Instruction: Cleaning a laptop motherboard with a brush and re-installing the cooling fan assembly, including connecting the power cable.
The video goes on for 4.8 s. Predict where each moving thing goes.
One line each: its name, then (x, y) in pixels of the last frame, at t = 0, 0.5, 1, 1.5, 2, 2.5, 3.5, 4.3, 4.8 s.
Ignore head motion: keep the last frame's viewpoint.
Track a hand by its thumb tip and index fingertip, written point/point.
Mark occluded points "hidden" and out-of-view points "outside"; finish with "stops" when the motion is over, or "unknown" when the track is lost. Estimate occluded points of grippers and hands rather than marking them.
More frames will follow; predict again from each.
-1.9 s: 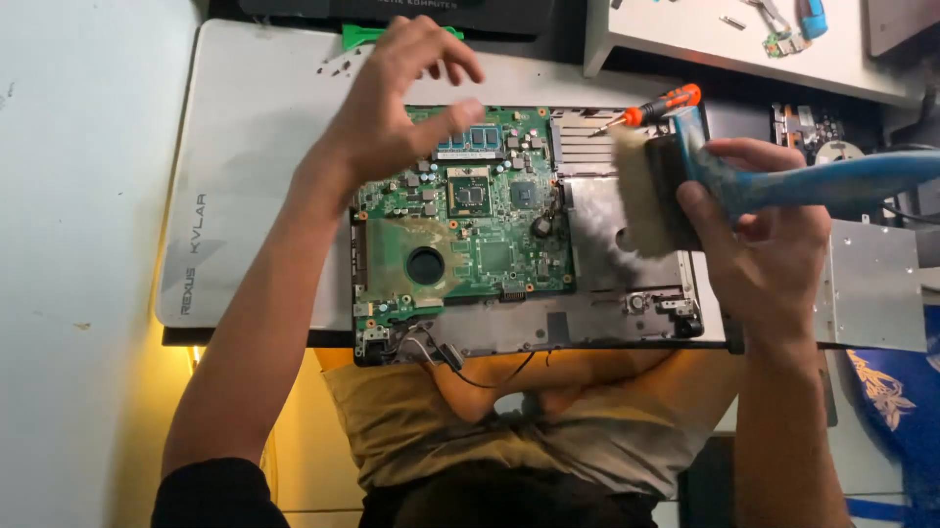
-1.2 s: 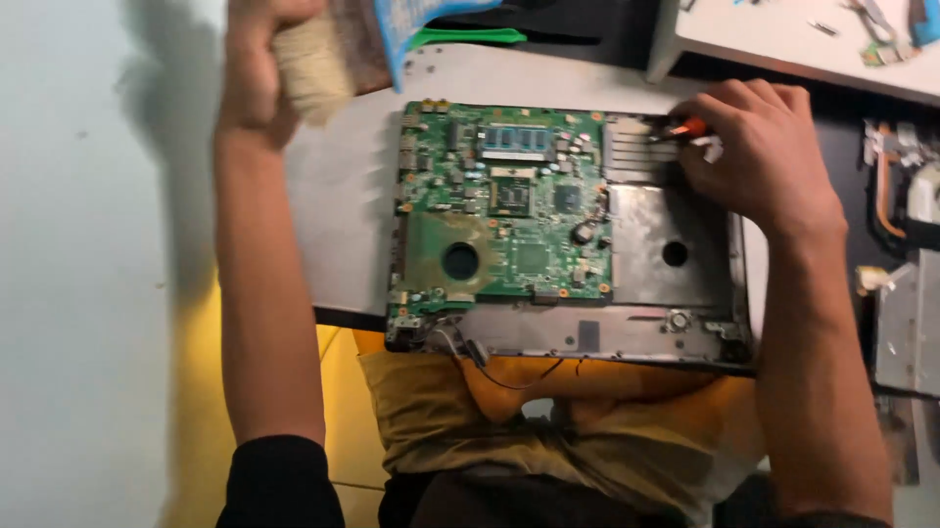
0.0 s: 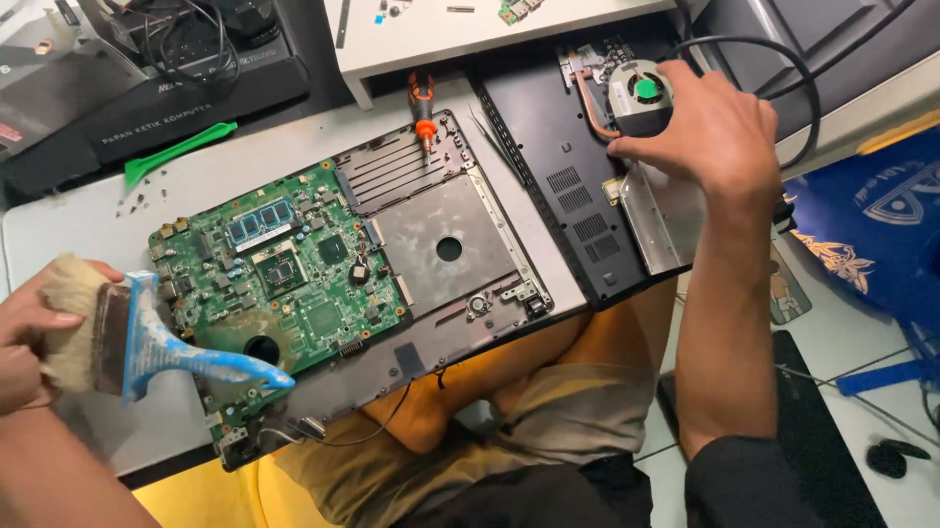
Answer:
wide paintbrush with blue handle: (144, 340) (237, 326) (412, 301) (351, 240) (345, 214) (343, 209) (316, 241) (275, 217) (318, 176)
cooling fan assembly with copper heat pipe: (629, 97) (603, 87) (555, 150) (555, 136) (534, 132) (536, 118) (311, 106) (233, 83) (312, 105)
left hand: (80, 323)/(116, 280) (150, 301)/(179, 270) (361, 260)/(389, 232) (293, 197)/(324, 173) (280, 179)/(308, 145) (267, 176)/(284, 128) (246, 126)/(224, 102) (173, 110)/(215, 143) (264, 139)/(287, 118)
right hand: (606, 150)/(658, 80) (607, 126)/(625, 75) (574, 185)/(592, 159) (589, 145)/(587, 120) (593, 170)/(541, 127) (554, 144)/(549, 111) (336, 76)/(339, 95) (308, 296)/(290, 175) (292, 185)/(288, 152)

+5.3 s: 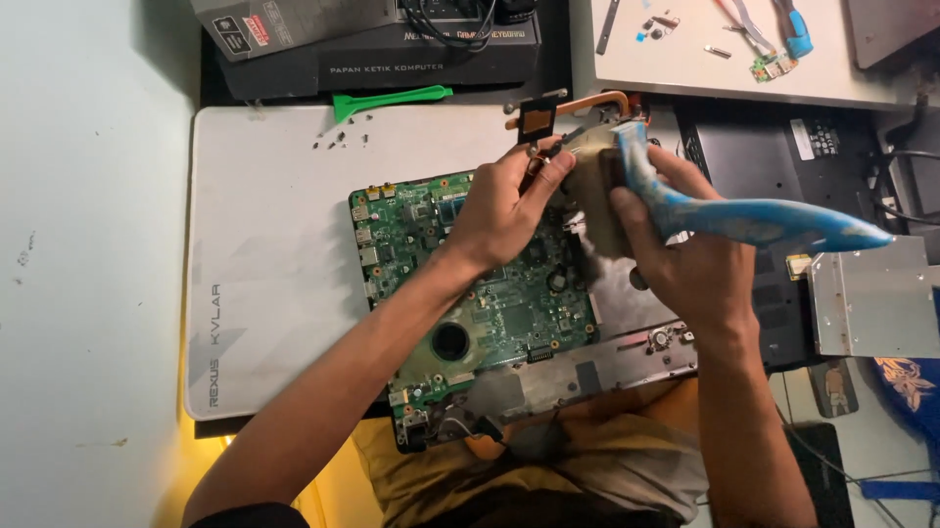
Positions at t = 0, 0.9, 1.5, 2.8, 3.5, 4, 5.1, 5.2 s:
wide paintbrush with blue handle: (655, 198) (632, 206) (657, 213) (625, 218) (623, 224) (609, 227) (625, 206) (602, 225)
left hand: (567, 160)/(569, 150) (558, 157)/(560, 142) (558, 154)/(566, 155) (560, 158)/(567, 169) (555, 158)/(562, 152) (554, 157)/(560, 157) (555, 158)/(563, 167) (553, 153)/(562, 165)
right hand: (615, 189)/(636, 139) (603, 217)/(607, 168) (625, 223)/(644, 173) (592, 225)/(600, 182) (591, 222)/(598, 187) (584, 236)/(589, 198) (593, 214)/(602, 176) (582, 227)/(586, 187)

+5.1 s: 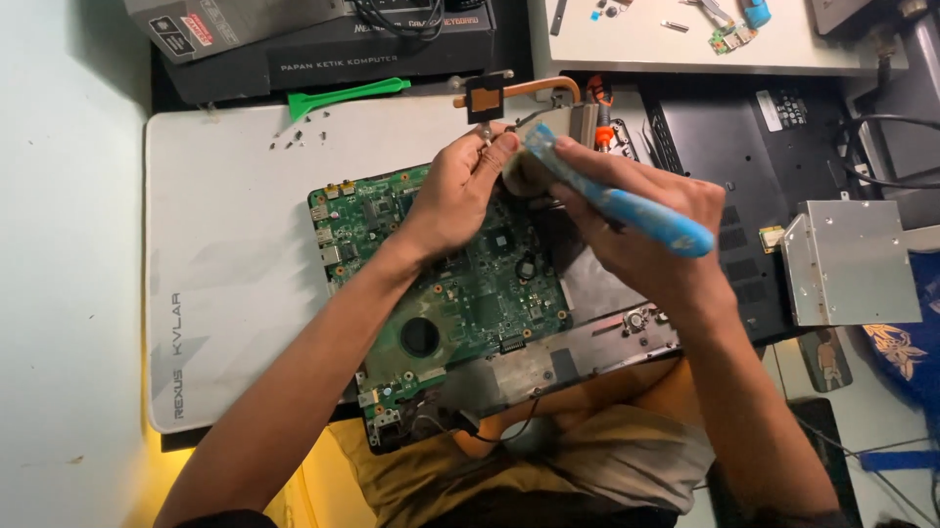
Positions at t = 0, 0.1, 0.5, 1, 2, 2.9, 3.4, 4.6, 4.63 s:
wide paintbrush with blue handle: (585, 185) (562, 206) (616, 204) (579, 184) (647, 169) (711, 150) (600, 219) (545, 242) (536, 250)
cooling fan assembly with copper heat pipe: (543, 129) (545, 135) (543, 133) (540, 140) (529, 160) (552, 134) (473, 227) (435, 214) (429, 216)
left hand: (514, 142)/(525, 153) (511, 137)/(523, 150) (513, 137)/(525, 143) (512, 143)/(516, 131) (509, 140)/(491, 177) (522, 147)/(525, 118) (473, 133)/(553, 138) (464, 134)/(518, 126) (459, 133)/(514, 124)
right hand: (555, 196)/(559, 155) (544, 210)/(543, 168) (586, 201)/(601, 146) (563, 201)/(557, 160) (617, 182)/(621, 133) (683, 142)/(699, 107) (565, 239)/(565, 187) (494, 254)/(494, 205) (487, 260)/(488, 213)

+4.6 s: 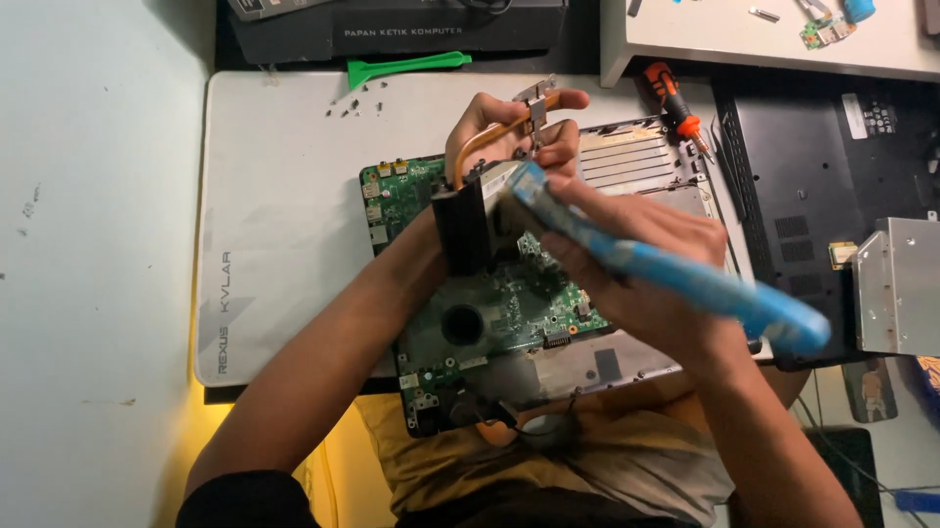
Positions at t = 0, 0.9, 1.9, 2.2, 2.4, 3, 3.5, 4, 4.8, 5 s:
wide paintbrush with blue handle: (599, 243) (607, 260) (656, 161) (688, 175) (540, 273) (711, 244) (808, 227) (719, 178) (722, 145) (643, 179)
cooling fan assembly with copper heat pipe: (482, 199) (492, 213) (501, 216) (496, 218) (471, 214) (580, 194) (570, 173) (578, 187) (575, 173) (577, 178)
left hand: (523, 116)/(581, 110) (526, 131)/(583, 120) (537, 107)/(615, 116) (541, 109)/(576, 113) (517, 102)/(546, 110) (545, 95)/(537, 104) (516, 80)/(603, 104) (542, 104)/(603, 95) (529, 100)/(574, 82) (540, 101)/(586, 71)
right hand: (544, 250)/(553, 201) (552, 273)/(557, 224) (605, 137)/(635, 104) (637, 170)/(665, 118) (516, 270)/(529, 227) (674, 225)/(704, 183) (778, 210)/(819, 165) (675, 162)/(692, 128) (679, 136)/(694, 103) (616, 176)/(631, 129)

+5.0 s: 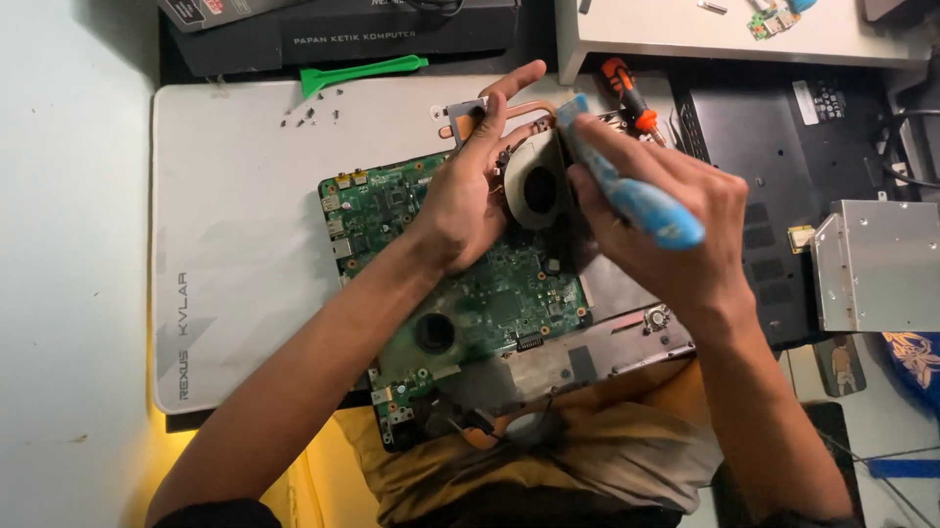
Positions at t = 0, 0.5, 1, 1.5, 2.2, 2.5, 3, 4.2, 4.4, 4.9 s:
wide paintbrush with blue handle: (602, 170) (620, 185) (588, 239) (642, 162) (644, 210) (665, 188) (787, 147) (728, 209) stops
cooling fan assembly with copper heat pipe: (538, 173) (524, 162) (535, 145) (539, 175) (524, 154) (522, 178) (513, 169) (511, 194) (527, 225) (431, 321)
left hand: (493, 96)/(539, 64) (496, 101)/(533, 48) (467, 87)/(518, 33) (498, 104)/(555, 71) (466, 78)/(530, 48) (484, 89)/(552, 65) (463, 69)/(541, 88) (449, 91)/(515, 127) (458, 166)/(524, 163) (318, 313)/(334, 272)
right hand: (576, 168)/(586, 121) (568, 175)/(583, 121) (551, 229)/(552, 173) (596, 172)/(606, 126) (612, 215)/(611, 166) (660, 172)/(671, 124) (804, 107)/(844, 90) (566, 233)/(506, 149) (534, 281)/(467, 179) (458, 406)/(400, 258)

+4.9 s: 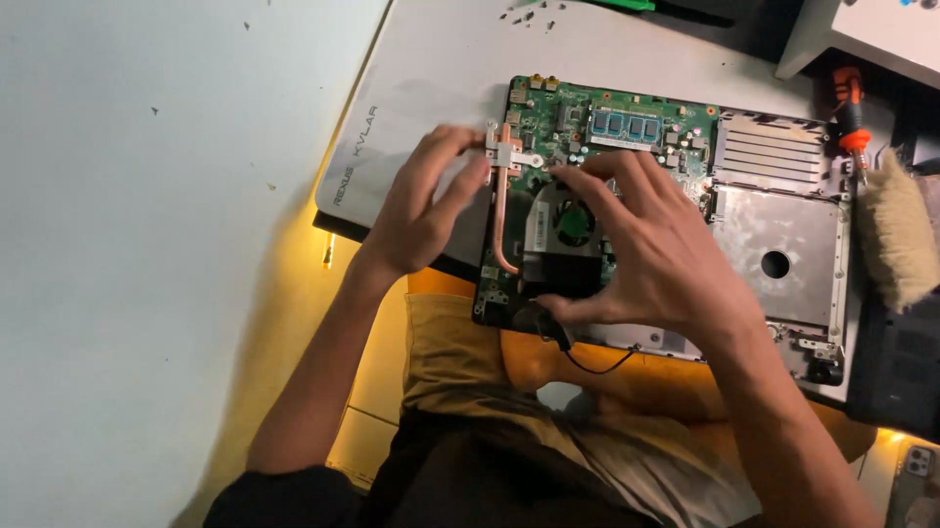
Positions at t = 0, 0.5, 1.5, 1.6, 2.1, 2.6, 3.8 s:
cooling fan assembly with copper heat pipe: (555, 226) (575, 174) (540, 114) (561, 129) (570, 172) (558, 210) (549, 210)
left hand: (483, 163)/(498, 147) (517, 319)/(494, 220) (525, 88)/(538, 73) (559, 85)/(570, 72) (558, 159)/(544, 120) (525, 184)/(529, 176) (516, 189)/(521, 155)
right hand: (541, 311)/(556, 160) (552, 251)/(583, 120) (692, 118)/(704, 75) (672, 139)/(693, 71) (639, 196)/(647, 105) (628, 183)/(624, 146) (623, 186)/(609, 152)

